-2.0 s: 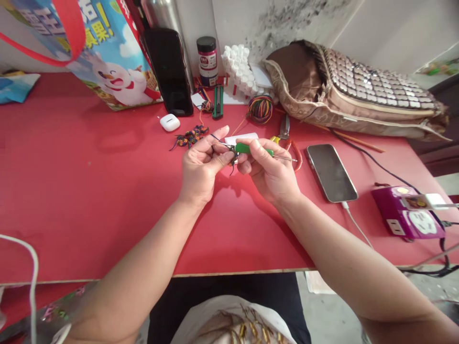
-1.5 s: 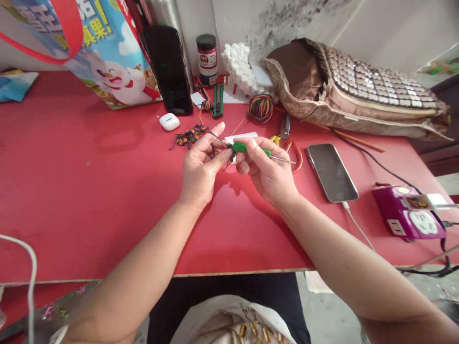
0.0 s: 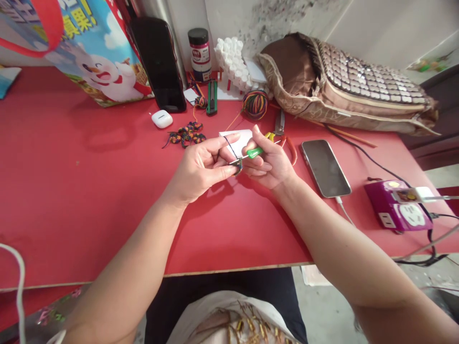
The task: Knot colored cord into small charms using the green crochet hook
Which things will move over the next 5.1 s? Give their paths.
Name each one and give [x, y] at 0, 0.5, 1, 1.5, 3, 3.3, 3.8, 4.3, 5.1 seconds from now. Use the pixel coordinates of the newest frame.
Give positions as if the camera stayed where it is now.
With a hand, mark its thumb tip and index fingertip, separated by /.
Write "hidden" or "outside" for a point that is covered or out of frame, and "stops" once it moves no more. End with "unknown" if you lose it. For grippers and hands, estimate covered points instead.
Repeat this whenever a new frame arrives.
green crochet hook: [255, 152] [264, 150] [267, 149] [267, 152] [258, 161] [259, 156] [266, 152] [265, 152] [251, 146]
dark knotted cord charm in progress: [237, 165] [237, 171] [236, 175] [233, 172] [219, 154] [223, 160] [232, 173] [232, 166] [224, 151]
left hand: [243, 172]/[242, 152] [242, 179]/[241, 164] [239, 179]/[247, 154] [239, 175]/[239, 154] [218, 155]/[223, 129] [217, 161]/[235, 148] [233, 174]/[246, 161] [238, 167]/[238, 137] [225, 149]/[219, 125]
right hand: [254, 110]/[247, 152] [260, 107]/[253, 151] [261, 108]/[257, 149] [250, 123]/[253, 153] [234, 153]/[238, 165] [238, 151]/[248, 166] [246, 147]/[256, 156] [250, 141]/[255, 156] [245, 131]/[237, 141]

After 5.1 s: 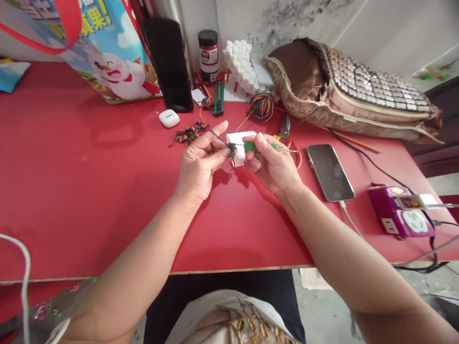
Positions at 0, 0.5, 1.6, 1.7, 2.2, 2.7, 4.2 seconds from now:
green crochet hook: [260, 147] [259, 150] [256, 156] [255, 150] [263, 148] [270, 147] [253, 147]
right hand: [255, 132]/[245, 141] [253, 136]/[246, 144] [244, 146]/[235, 144] [249, 141]/[238, 143] [259, 134]/[247, 141] [265, 129]/[252, 142] [253, 127]/[242, 141]

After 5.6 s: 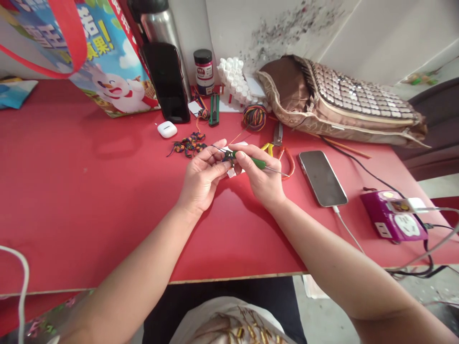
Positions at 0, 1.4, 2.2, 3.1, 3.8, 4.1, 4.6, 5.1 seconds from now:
right hand: [236, 154]/[228, 149] [236, 160]/[225, 152] [240, 158]/[230, 150] [243, 153]/[232, 150] [246, 151]/[233, 149] [243, 156]/[231, 155] [242, 156]/[230, 155] [249, 140]/[237, 152]

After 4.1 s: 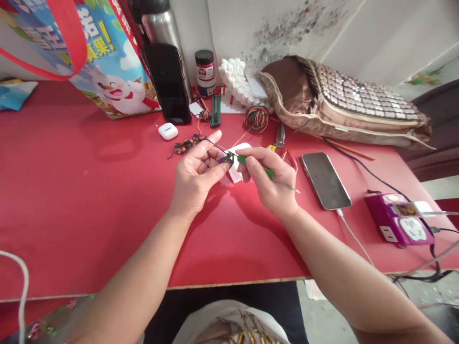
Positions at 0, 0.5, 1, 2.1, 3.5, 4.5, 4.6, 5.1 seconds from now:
green crochet hook: [255, 166] [254, 167] [253, 161] [270, 163] [272, 167] [274, 166] [274, 166] [270, 174]
dark knotted cord charm in progress: [227, 160] [229, 162] [233, 166] [233, 176] [235, 181] [232, 177] [232, 176] [229, 172]
left hand: [235, 164]/[228, 142] [237, 167]/[230, 140] [237, 171]/[234, 141] [238, 179]/[244, 149] [242, 187]/[251, 151] [238, 183]/[245, 149] [238, 183]/[244, 148] [237, 179]/[242, 151]
right hand: [248, 159]/[235, 158] [246, 160]/[234, 159] [253, 143]/[241, 155] [275, 122]/[255, 162] [270, 134]/[255, 168] [278, 130]/[254, 168] [281, 130]/[254, 167] [264, 149]/[246, 177]

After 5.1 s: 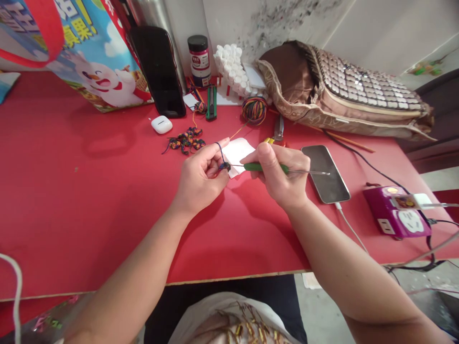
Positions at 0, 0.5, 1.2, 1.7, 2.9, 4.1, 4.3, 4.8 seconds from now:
green crochet hook: [266, 168] [254, 171] [243, 181] [253, 178] [263, 165] [261, 159] [261, 159] [253, 157]
dark knotted cord charm in progress: [224, 167] [221, 158] [219, 160] [219, 160] [221, 160] [228, 168] [227, 168] [226, 158]
left hand: [233, 174]/[238, 145] [226, 158]/[220, 136] [227, 159]/[224, 133] [221, 161]/[229, 139] [222, 162]/[228, 132] [231, 165]/[232, 138] [231, 165]/[231, 138] [231, 159]/[225, 143]
right hand: [260, 141]/[242, 172] [229, 171]/[223, 164] [223, 174]/[216, 166] [231, 168]/[225, 172] [245, 147]/[242, 164] [251, 139]/[248, 160] [251, 139]/[247, 161] [255, 129]/[238, 151]

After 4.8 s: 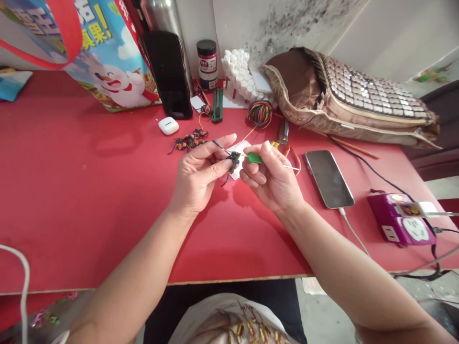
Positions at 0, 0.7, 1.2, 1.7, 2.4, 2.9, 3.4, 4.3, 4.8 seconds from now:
green crochet hook: [261, 160] [259, 157] [261, 160] [253, 164] [257, 158] [257, 160] [253, 160] [255, 164] [262, 161]
left hand: [239, 161]/[233, 145] [233, 157]/[225, 135] [241, 164]/[231, 139] [234, 161]/[225, 137] [236, 159]/[228, 137] [238, 161]/[229, 138] [238, 160]/[227, 138] stops
right hand: [264, 133]/[245, 154] [252, 146]/[245, 155] [254, 150]/[247, 154] [247, 157]/[239, 159] [252, 146]/[241, 149] [250, 153]/[241, 152] [244, 152]/[238, 152] [246, 155]/[238, 154] [254, 148]/[245, 155]

